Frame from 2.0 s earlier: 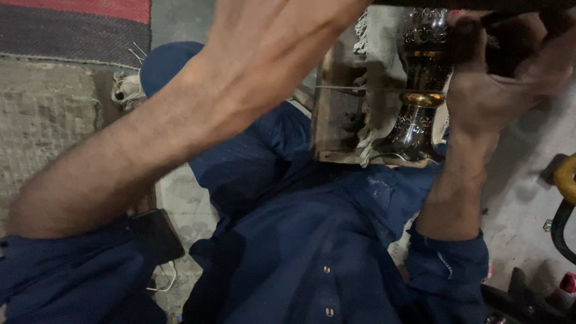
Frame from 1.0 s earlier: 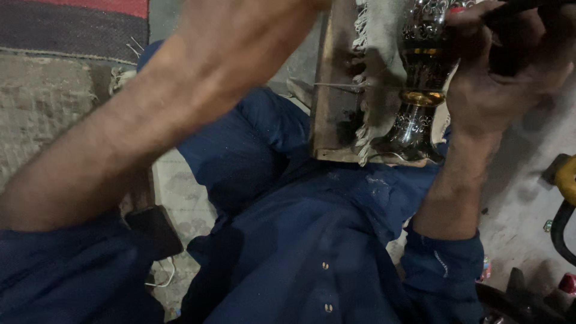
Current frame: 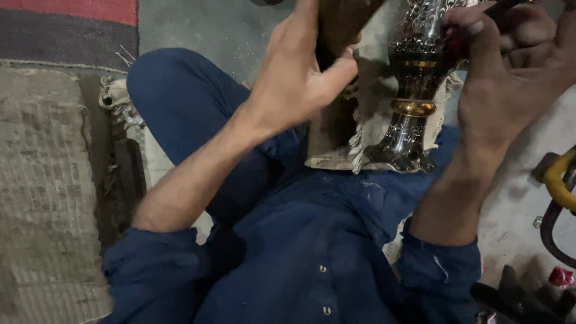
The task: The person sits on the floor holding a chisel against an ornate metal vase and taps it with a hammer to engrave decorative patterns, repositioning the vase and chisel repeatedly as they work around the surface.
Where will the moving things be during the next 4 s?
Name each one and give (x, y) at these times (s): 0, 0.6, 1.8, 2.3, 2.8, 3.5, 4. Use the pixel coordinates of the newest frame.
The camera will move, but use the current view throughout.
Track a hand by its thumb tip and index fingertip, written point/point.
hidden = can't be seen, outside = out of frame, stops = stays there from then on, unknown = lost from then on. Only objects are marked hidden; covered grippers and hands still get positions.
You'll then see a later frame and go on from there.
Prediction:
flat wooden mallet stick: (344, 18) hidden hidden hidden hidden (360, 7) (328, 15)
dark metal chisel: (500, 7) outside outside outside outside (496, 10) (493, 11)
left hand: (347, 57)/outside outside unknown
right hand: (481, 45)/(538, 3) (478, 29)/outside (473, 18)/outside (482, 16)/outside (487, 25)/outside (471, 33)/(502, 7) (470, 28)/outside

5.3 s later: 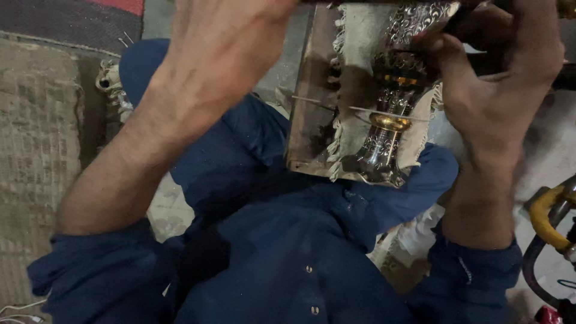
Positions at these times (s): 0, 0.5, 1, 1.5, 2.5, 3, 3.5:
flat wooden mallet stick: (360, 2) (279, 26) (268, 24) (342, 15) (333, 4) outside outside
dark metal chisel: (457, 20) (446, 16) (440, 17) (434, 19) (437, 23) (435, 6) (550, 27)
left hand: outside/(284, 5) (302, 62)/(288, 13) (275, 56)/outside (266, 50)/outside (266, 47)/outside (273, 43)/outside (280, 68)/outside
right hand: (446, 38)/(474, 1) (448, 30)/(444, 37) (435, 40)/(445, 22) (438, 39)/(443, 17) (437, 44)/outside (438, 29)/outside (496, 34)/outside

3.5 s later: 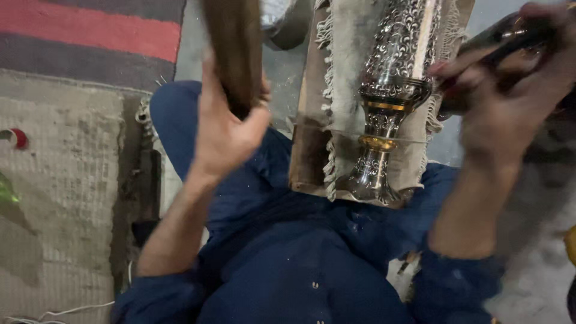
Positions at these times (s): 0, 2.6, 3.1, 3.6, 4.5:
dark metal chisel: (500, 54) (453, 90) (476, 83) (489, 84) (477, 89)
right hand: (454, 63)/(505, 19) (434, 87)/(485, 76) (445, 88)/(493, 78) (453, 85)/(504, 78) (441, 92)/(499, 81)

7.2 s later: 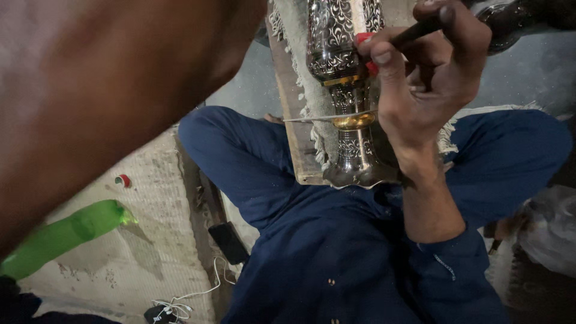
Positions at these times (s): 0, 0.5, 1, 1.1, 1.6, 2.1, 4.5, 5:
flat wooden mallet stick: hidden hidden hidden outside (236, 123) (236, 121) hidden hidden
dark metal chisel: (414, 32) (414, 31) (414, 17) (456, 9) (508, 20) (469, 56) hidden hidden
engraved metal vase with gold bands: (344, 70) (344, 70) (344, 70) (344, 70) (344, 70) (353, 67) (356, 72) (356, 72)
right hand: (380, 49)/(431, 17) (387, 44)/(438, 8) (396, 31)/(427, 5) (439, 24)/outside (460, 56)/(512, 16) (424, 78)/(459, 57) (340, 71)/(328, 70) (368, 58)/(377, 47)

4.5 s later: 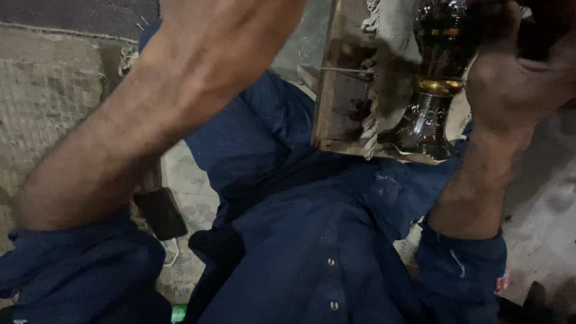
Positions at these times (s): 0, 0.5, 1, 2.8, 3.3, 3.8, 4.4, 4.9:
right hand: (502, 16)/(490, 9) (507, 16)/(538, 4) outside outside outside outside outside outside

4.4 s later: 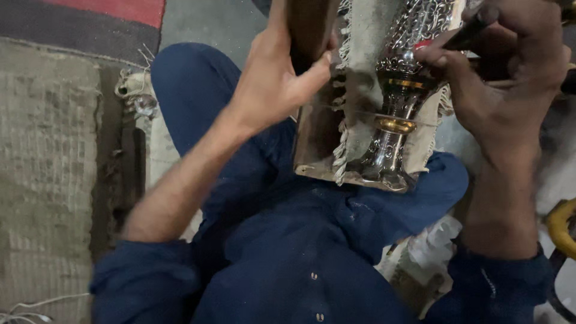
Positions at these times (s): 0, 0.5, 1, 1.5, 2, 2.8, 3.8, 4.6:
flat wooden mallet stick: (311, 22) (319, 32) (374, 30) (285, 32) (291, 33) (302, 34) (320, 27) (285, 15)
dark metal chisel: (466, 31) (463, 35) (456, 44) (460, 38) (465, 26) (443, 16) (443, 24) (445, 19)
left hand: (323, 59)/(308, 0) (286, 44)/(298, 33) (275, 33)/(292, 36) (281, 27)/(275, 52) (284, 9)/(279, 28) (318, 63)/(305, 24) (283, 50)/(283, 28) (282, 34)/outside
right hand: (454, 54)/(480, 31) (446, 56)/(473, 30) (443, 57)/(471, 29) (446, 55)/(476, 30) (458, 49)/(483, 16) (443, 33)/(445, 27) (439, 42)/(440, 40) (445, 34)/(434, 2)

